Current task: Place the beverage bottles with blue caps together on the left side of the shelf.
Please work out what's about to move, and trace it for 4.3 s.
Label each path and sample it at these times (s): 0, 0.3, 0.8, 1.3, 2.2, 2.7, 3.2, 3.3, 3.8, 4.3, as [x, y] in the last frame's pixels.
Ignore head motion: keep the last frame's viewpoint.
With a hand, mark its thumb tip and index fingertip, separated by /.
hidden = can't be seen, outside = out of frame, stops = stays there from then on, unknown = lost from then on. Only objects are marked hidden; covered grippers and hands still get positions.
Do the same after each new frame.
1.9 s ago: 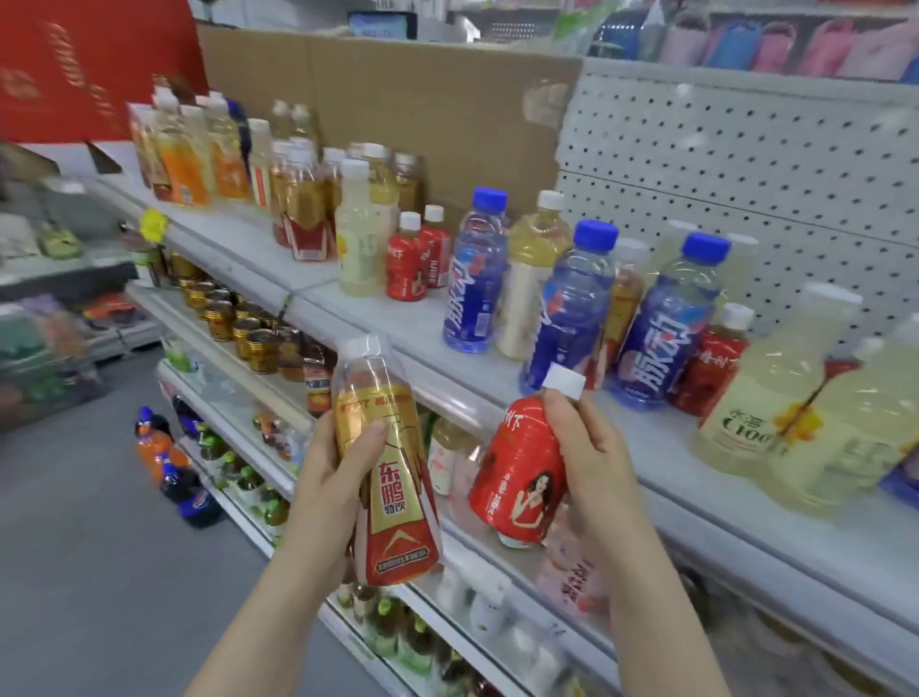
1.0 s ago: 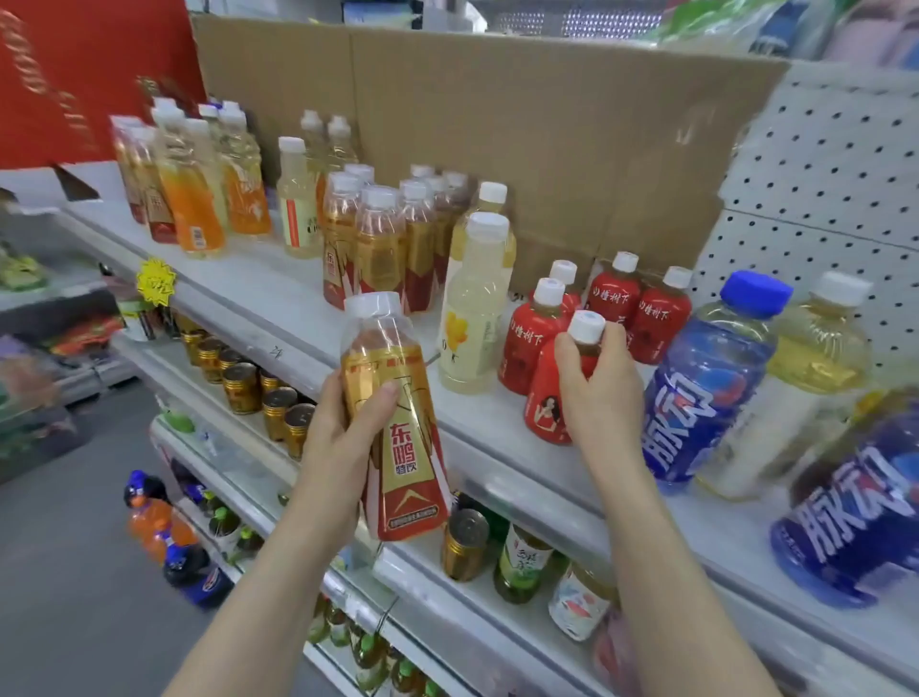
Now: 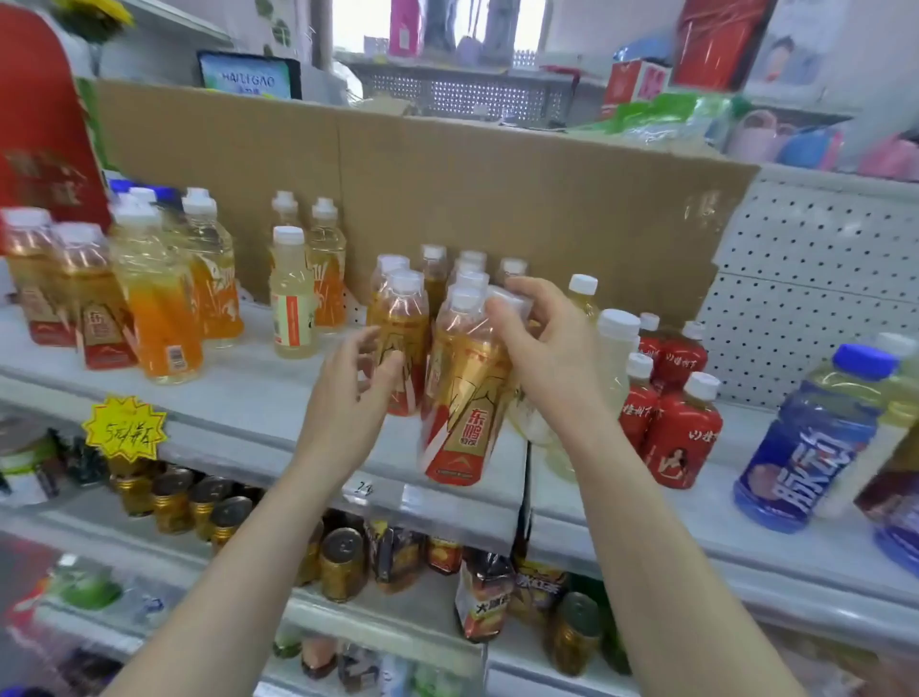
gold and red energy drink bottle: [471, 391] [457, 395] [455, 377] [470, 371] [474, 376] [474, 376] [474, 376] [474, 376] hidden hidden
large tea bottle with white label: [577, 305] [577, 305] [577, 305] [577, 305] [578, 378] [576, 388] [694, 455] [735, 485] outside outside
pale lemon C100 bottle: [609, 374] [609, 374] [609, 374] [609, 374] [680, 429] [687, 429] outside outside outside outside
left hand: [403, 349]/[385, 325] [412, 368]/[380, 319] [404, 372]/[383, 322] [487, 357]/[479, 306] [606, 398]/[543, 343] [625, 421]/[553, 376] [779, 495]/[694, 439] [809, 532]/[728, 467] outside outside
right hand: [491, 298]/[499, 280] [459, 311]/[457, 293] [458, 301]/[463, 287] [604, 370]/[633, 347] [664, 437]/[707, 381] [665, 434]/[709, 382] outside outside outside outside

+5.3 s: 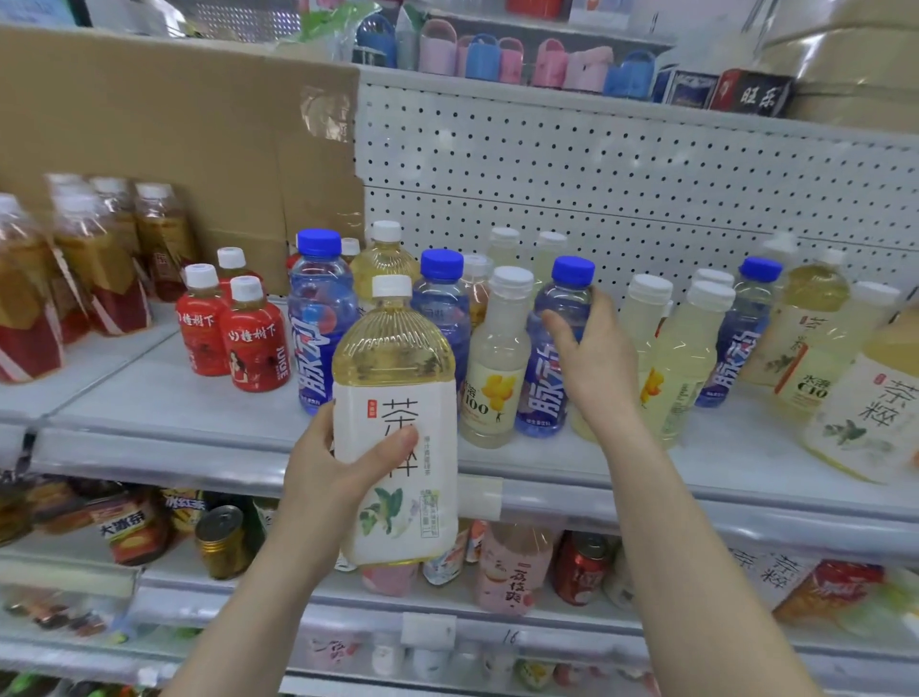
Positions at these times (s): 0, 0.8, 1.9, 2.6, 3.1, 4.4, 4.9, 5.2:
large tea bottle with white label: [395, 424] [669, 468] outside outside outside outside hidden hidden
large tea bottle with white label: [873, 402] [873, 402] [831, 362] [824, 363] [824, 363] [824, 363] hidden hidden
orange sports drink bottle: hidden outside outside outside [898, 394] [588, 561] outside outside
small red bottle with white cap: outside outside outside outside outside [754, 533] [194, 655] [121, 467]
left hand: [415, 444]/[388, 407] [678, 493]/[626, 419] [876, 395]/[796, 315] outside outside/[884, 377] [609, 577]/[575, 520] outside outside
right hand: [550, 308]/[577, 285] [664, 395]/[682, 358] outside outside outside [739, 484]/[709, 471] [176, 613]/[237, 509] [127, 432]/[184, 380]

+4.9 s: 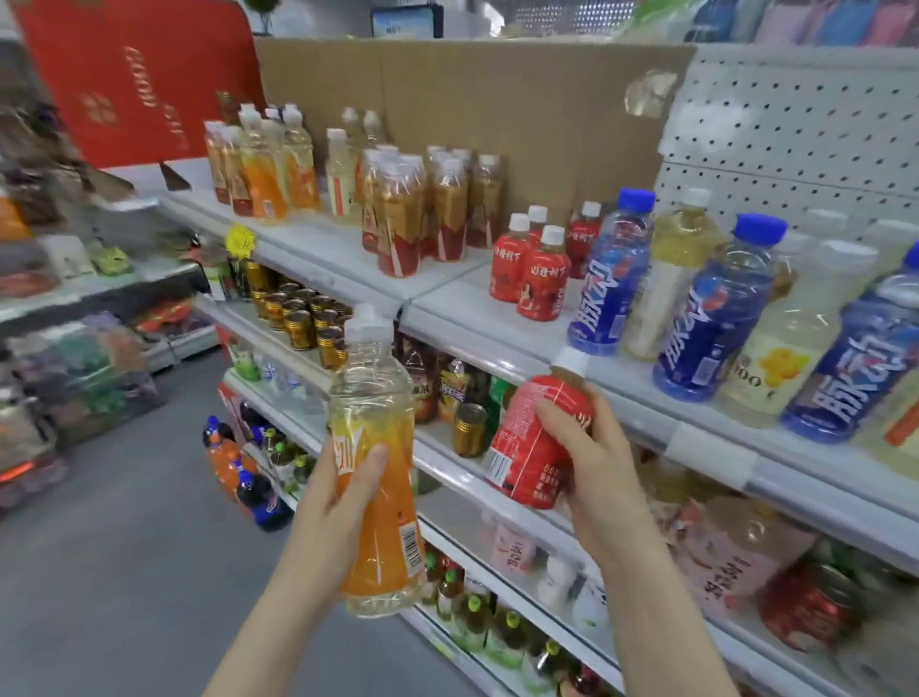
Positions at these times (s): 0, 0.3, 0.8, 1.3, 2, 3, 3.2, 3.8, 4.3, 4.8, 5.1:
orange sports drink bottle: [375, 467] [333, 384] [369, 266] [375, 260] [308, 216] [321, 169] [312, 165] [310, 155] stops
small red bottle with white cap: [538, 434] [511, 324] [509, 275] [542, 261] [534, 260] stops
pale lemon C100 bottle: [340, 177] [340, 177] [340, 177] [340, 177] [340, 177] [262, 170] [243, 172] [176, 180] [138, 184] [156, 181] [178, 188]
gold and red energy drink bottle: [237, 172] [237, 172] [237, 172] [237, 172] [237, 172] [237, 172] [237, 172] [237, 172] [239, 162] [185, 148] [249, 174]
left hand: [377, 447]/[374, 413] [334, 370]/[338, 351] [374, 263]/[379, 250] [380, 254]/[386, 243] [284, 189]/[301, 189] [266, 167]/[268, 156] [244, 172]/[250, 159] [181, 175]/[180, 169] [142, 175]/[145, 175] [143, 171]/[169, 172] [167, 177]/[191, 179]
right hand: [533, 406]/[554, 372] [496, 304]/[535, 280] [487, 267]/[531, 242] [520, 255]/[563, 234] [302, 181]/[314, 171] [309, 141]/[328, 133] [293, 135]/[324, 128] [241, 126]/[248, 107] [225, 171]/[263, 159] [176, 152]/[208, 142] [241, 174]/[268, 166]

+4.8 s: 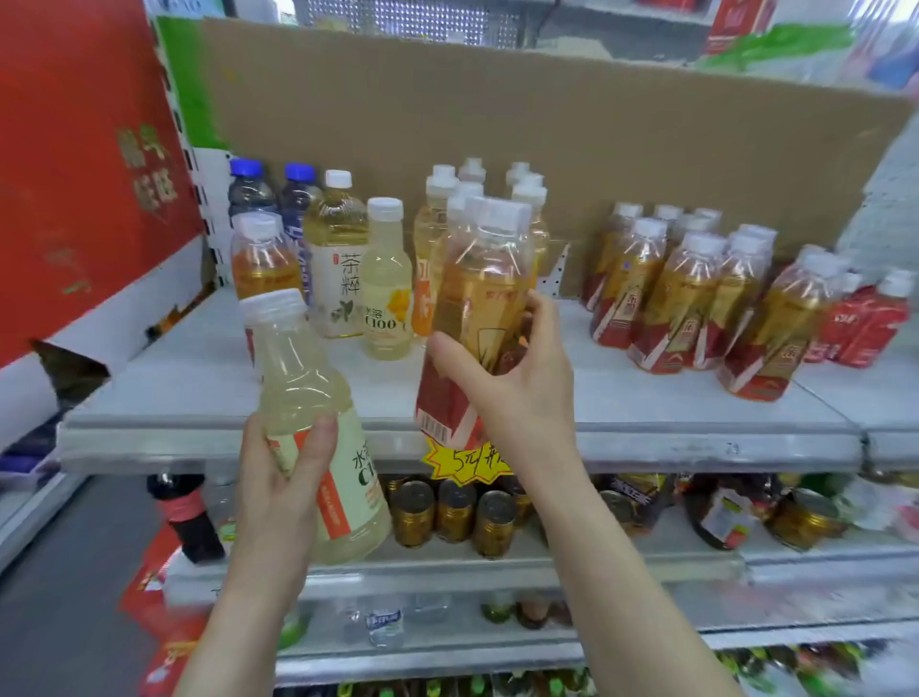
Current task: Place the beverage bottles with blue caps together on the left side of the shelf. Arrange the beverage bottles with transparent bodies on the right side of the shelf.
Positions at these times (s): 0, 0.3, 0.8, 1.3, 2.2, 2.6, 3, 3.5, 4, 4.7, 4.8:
pale lemon C100 bottle: [316, 428] [452, 424] [600, 408] [608, 412] outside outside outside outside outside outside outside
gold and red energy drink bottle: [474, 325] [680, 343] [725, 333] stops
left hand: [326, 425]/[312, 387] [472, 417]/[446, 387] [639, 398]/[590, 365] [644, 407]/[605, 382] outside outside outside outside outside outside outside
right hand: [430, 339]/[492, 292] [642, 345]/[705, 316] [696, 334]/[752, 311] [689, 338]/[750, 309] outside outside outside outside outside outside outside

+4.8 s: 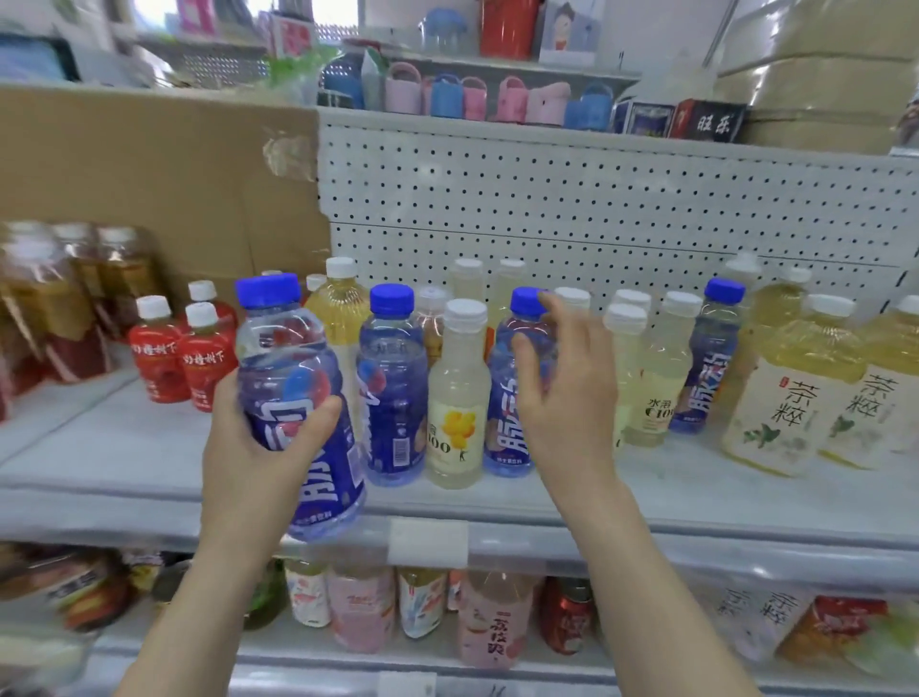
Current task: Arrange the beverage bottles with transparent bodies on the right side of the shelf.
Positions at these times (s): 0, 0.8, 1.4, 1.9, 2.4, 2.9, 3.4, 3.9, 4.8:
pale lemon C100 bottle: [458, 395] [472, 412] [485, 422] [521, 411] [543, 421] [490, 469] [170, 659] outside outside
blue-capped Mizone bottle: [297, 410] [295, 376] stops
blue-capped Mizone bottle: [708, 356] [708, 356] [708, 356] [702, 359] [721, 395] [734, 413] [385, 630] outside outside
left hand: [344, 401]/[285, 364] [416, 417]/[391, 361] [513, 477]/[480, 389] [578, 469]/[527, 386] [593, 464]/[560, 411] [527, 497]/[503, 454] outside/[156, 643] outside outside
right hand: [526, 339]/[554, 297] [489, 322]/[488, 307] [721, 357]/[745, 335] [701, 289]/[723, 281] [726, 314]/[759, 304] [702, 394]/[745, 383] [322, 616]/[387, 558] outside outside

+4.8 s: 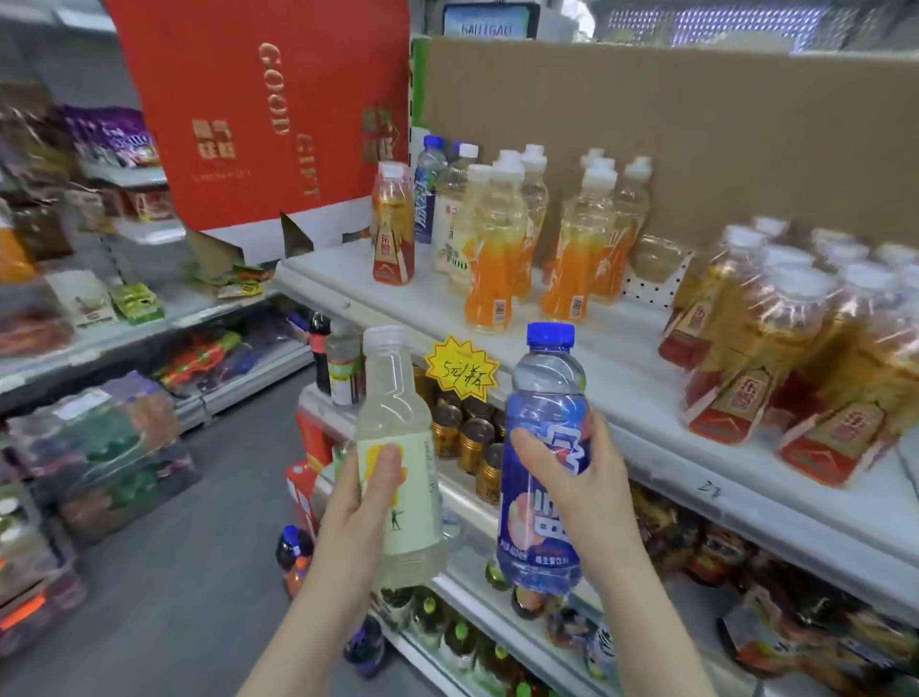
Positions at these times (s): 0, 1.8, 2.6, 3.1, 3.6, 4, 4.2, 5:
pale lemon C100 bottle: [398, 460] [257, 261] [292, 262] [317, 353] [518, 565] outside outside hidden
blue-capped Mizone bottle: [544, 460] [385, 191] [385, 191] [385, 191] hidden hidden hidden hidden
pale lemon C100 bottle: [467, 230] [467, 230] [428, 234] [417, 418] outside outside hidden hidden
left hand: [391, 459]/[402, 428] [257, 244]/[258, 241] [288, 245]/[310, 260] [292, 313]/[345, 347] [510, 542]/[535, 554] outside outside unknown
right hand: [521, 444]/[545, 406] [411, 189]/[428, 155] [392, 228]/[446, 216] [421, 367]/[424, 381] [665, 693]/[667, 691] outside unknown

